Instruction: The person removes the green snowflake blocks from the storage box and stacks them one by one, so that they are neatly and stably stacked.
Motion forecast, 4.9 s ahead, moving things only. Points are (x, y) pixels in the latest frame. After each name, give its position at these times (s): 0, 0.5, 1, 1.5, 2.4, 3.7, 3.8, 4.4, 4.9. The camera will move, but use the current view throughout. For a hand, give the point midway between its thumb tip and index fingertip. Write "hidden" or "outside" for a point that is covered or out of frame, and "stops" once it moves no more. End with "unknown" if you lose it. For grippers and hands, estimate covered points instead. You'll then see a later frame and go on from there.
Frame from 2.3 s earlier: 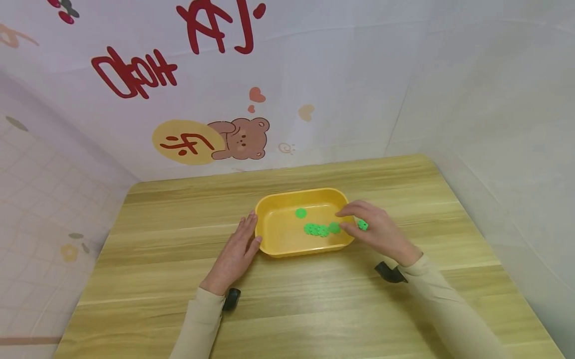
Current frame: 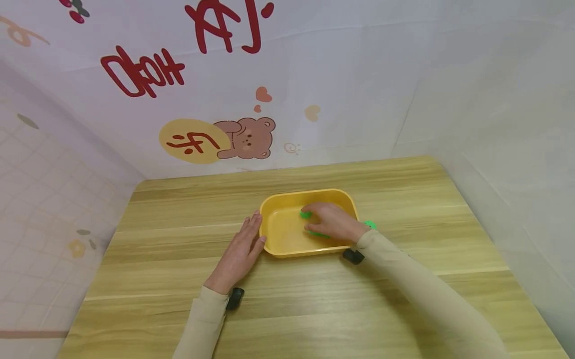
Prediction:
green snowflake block: (305, 214) (303, 221) (302, 231) (302, 233) (302, 233) (305, 225) (307, 224) (319, 222) (334, 220)
right hand: (304, 221) (303, 228) (301, 234) (301, 235) (301, 236) (306, 228) (307, 227) (319, 226) (334, 224)

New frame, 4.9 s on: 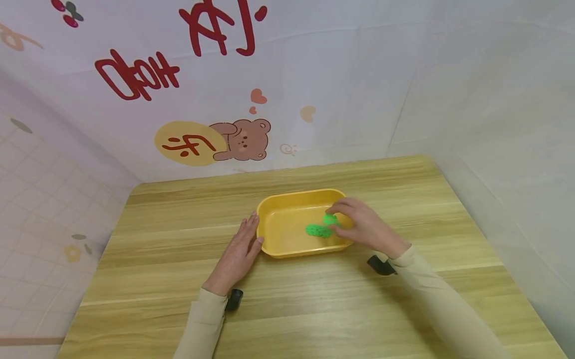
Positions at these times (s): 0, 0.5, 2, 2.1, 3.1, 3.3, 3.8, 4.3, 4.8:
green snowflake block: (330, 219) (344, 218) (373, 219) (373, 219) (366, 223) stops
right hand: (331, 223) (346, 222) (373, 222) (373, 222) (368, 225) stops

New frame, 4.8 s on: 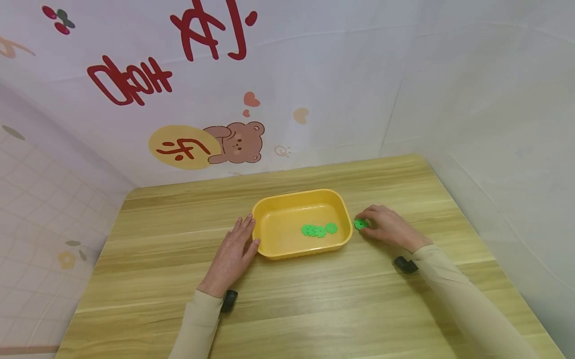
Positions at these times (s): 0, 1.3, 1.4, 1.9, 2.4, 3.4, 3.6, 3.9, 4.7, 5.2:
right hand: (361, 226) (349, 214) (346, 215) (330, 221) (318, 227) (303, 236) stops

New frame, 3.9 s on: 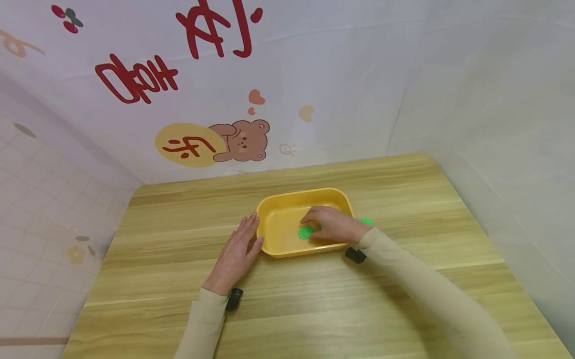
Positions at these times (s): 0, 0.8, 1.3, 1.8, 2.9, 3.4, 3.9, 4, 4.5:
green snowflake block: (308, 230) (307, 232) (307, 229) (308, 226) (324, 222) (335, 221) (345, 219) (348, 219) (359, 218)
right hand: (306, 233) (308, 236) (307, 233) (309, 230) (325, 226) (335, 225) (346, 225) (348, 224) (360, 223)

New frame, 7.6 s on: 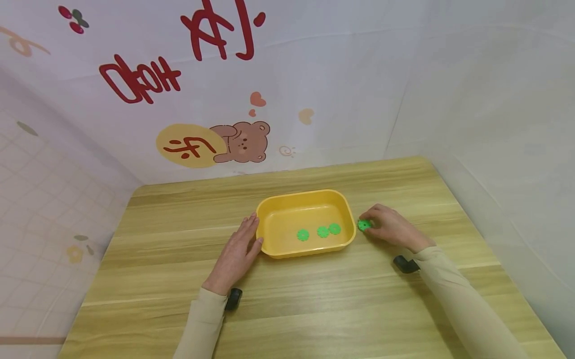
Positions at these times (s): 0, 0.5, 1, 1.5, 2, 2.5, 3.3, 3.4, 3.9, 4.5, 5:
green snowflake block: (303, 234) (303, 234) (303, 234) (303, 234) (303, 234) (303, 234) (302, 235) (302, 235) (303, 236) (305, 231) (312, 226)
right hand: (365, 227) (365, 221) (346, 219) (323, 227) (308, 232) (302, 237) (301, 239) (301, 239) (303, 241) (306, 234) (313, 230)

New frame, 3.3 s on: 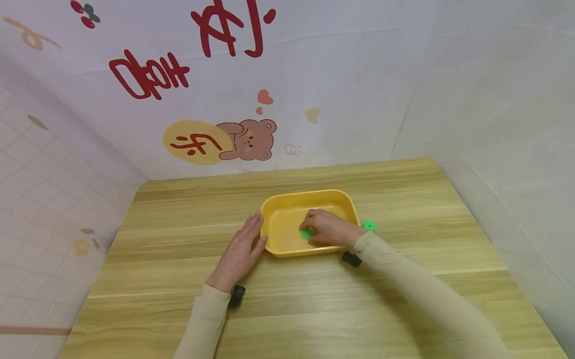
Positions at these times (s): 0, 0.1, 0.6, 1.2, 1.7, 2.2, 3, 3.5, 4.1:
green snowflake block: (306, 234) (306, 234) (307, 235) (310, 230) (317, 226) (326, 223) (343, 220) (354, 218) (364, 219)
right hand: (305, 238) (305, 238) (307, 240) (310, 233) (317, 229) (327, 227) (344, 224) (355, 223) (365, 222)

